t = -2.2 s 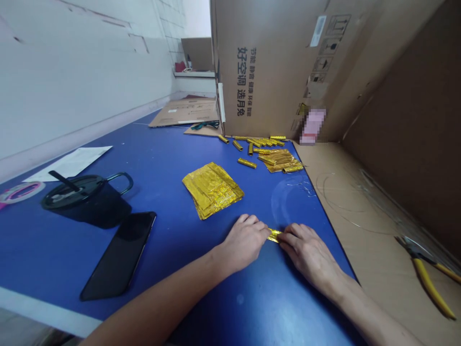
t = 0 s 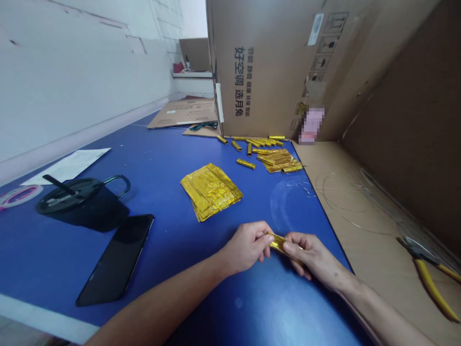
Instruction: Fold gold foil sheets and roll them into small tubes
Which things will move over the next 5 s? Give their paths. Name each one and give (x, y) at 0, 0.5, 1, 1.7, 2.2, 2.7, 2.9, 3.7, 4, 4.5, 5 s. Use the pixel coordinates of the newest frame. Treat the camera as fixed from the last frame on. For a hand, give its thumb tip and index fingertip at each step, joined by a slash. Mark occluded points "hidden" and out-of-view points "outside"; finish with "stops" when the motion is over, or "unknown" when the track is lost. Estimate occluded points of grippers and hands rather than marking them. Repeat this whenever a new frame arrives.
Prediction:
folded gold foil sheet: (279, 244) (282, 246) (281, 236) (281, 258) (279, 242) (282, 238) (277, 234) (271, 229) stops
left hand: (272, 238)/(273, 244) (271, 238)/(272, 244) (268, 230)/(270, 235) (276, 243)/(276, 257) (275, 240)/(270, 254) (273, 228)/(273, 231) (272, 230)/(271, 227) (263, 223)/(261, 221) (262, 227)/(262, 225) (262, 239)/(265, 237) (258, 232)/(261, 235)
right hand: (282, 242)/(285, 257) (285, 252)/(290, 264) (288, 238)/(288, 254) (280, 250)/(287, 269) (285, 249)/(286, 264) (286, 247)/(277, 237) (288, 241)/(281, 231) (286, 242)/(278, 234) (280, 240)/(273, 237) (280, 240)/(275, 242) (283, 237)/(280, 239)

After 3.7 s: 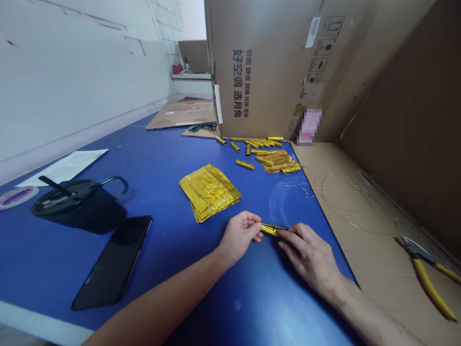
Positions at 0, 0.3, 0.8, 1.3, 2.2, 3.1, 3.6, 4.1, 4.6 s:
left hand: (262, 224)/(260, 222) (261, 228)/(261, 226) (261, 240)/(264, 238) (257, 233)/(260, 236) (259, 228)/(260, 232) (255, 227)/(256, 230) (266, 248)/(269, 230) (269, 260)/(267, 232) (269, 257)/(267, 228)
right hand: (285, 243)/(277, 235) (279, 241)/(272, 238) (278, 241)/(274, 243) (282, 238)/(279, 239) (283, 235)/(280, 239) (278, 247)/(274, 246) (276, 250)/(272, 247) (277, 259)/(277, 256) (276, 266)/(274, 256)

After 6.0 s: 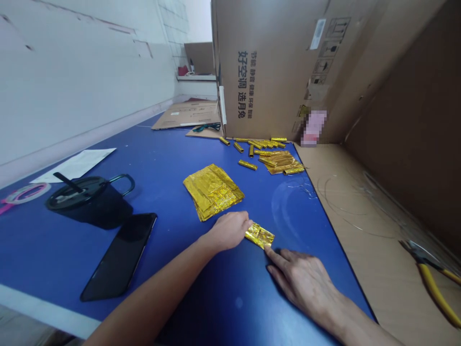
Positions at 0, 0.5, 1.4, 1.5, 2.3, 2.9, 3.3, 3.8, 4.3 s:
folded gold foil sheet: (259, 235) (274, 230) (283, 238) (288, 245) (278, 233) (277, 230) (277, 233) (280, 229) (282, 230)
left hand: (251, 222)/(247, 231) (258, 217)/(257, 226) (276, 237)/(278, 243) (280, 242)/(279, 252) (271, 229)/(273, 236) (273, 228)/(274, 234) (275, 232)/(274, 237) (213, 201)/(202, 184) (108, 201)/(9, 198)
right hand: (274, 267)/(265, 254) (283, 243)/(280, 249) (286, 245)/(286, 262) (284, 247)/(285, 265) (286, 238)/(283, 254) (286, 237)/(286, 251) (283, 239)/(282, 255) (287, 234)/(283, 247) (286, 236)/(285, 250)

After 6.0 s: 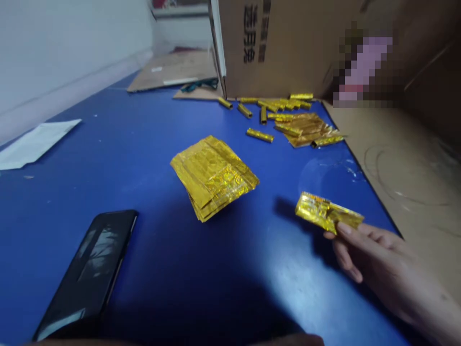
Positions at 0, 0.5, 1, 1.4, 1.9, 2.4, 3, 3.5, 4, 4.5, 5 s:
folded gold foil sheet: (328, 214) (312, 195) (300, 194) (294, 198) (294, 204) (297, 201) (297, 206) (295, 213) stops
right hand: (339, 225)/(332, 248) (320, 201)/(317, 217) (307, 199)/(308, 214) (299, 201)/(313, 219) (304, 243)/(292, 226) (292, 262)/(286, 228) (295, 277)/(280, 242) (312, 221)/(303, 213) (308, 230)/(295, 223) (308, 223)/(299, 217) (308, 216)/(301, 214)

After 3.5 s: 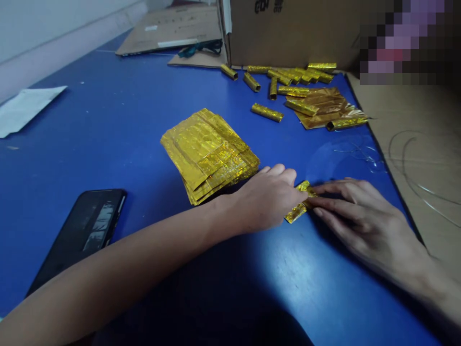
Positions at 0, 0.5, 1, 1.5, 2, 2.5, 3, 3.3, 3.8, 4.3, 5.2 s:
left hand: (290, 200)/(295, 201) (290, 211)/(288, 203) (279, 203)/(280, 208) (278, 201)/(281, 205) (277, 198)/(283, 201) (276, 198)/(285, 200) (276, 198)/(288, 197) (272, 198)/(288, 197) (279, 196)/(289, 198) (277, 198)/(291, 202) (278, 199)/(288, 202)
right hand: (320, 212)/(310, 202) (313, 222)/(299, 213) (313, 214)/(304, 207) (315, 207)/(307, 204) (311, 204)/(307, 207) (310, 206)/(306, 207) (310, 204)/(306, 200) (312, 202)/(307, 201) (311, 202)/(308, 201) (312, 202)/(306, 202) (312, 204)/(303, 198)

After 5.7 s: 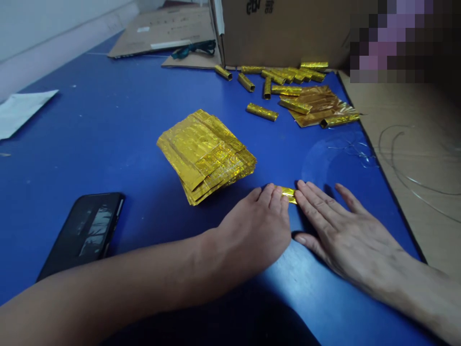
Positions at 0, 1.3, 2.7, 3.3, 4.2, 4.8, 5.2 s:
folded gold foil sheet: (288, 195) (282, 184) (281, 188) (285, 184) (286, 185) (284, 180) (286, 190)
left hand: (280, 221)/(286, 201) (284, 234)/(284, 187) (283, 227)/(277, 183) unknown

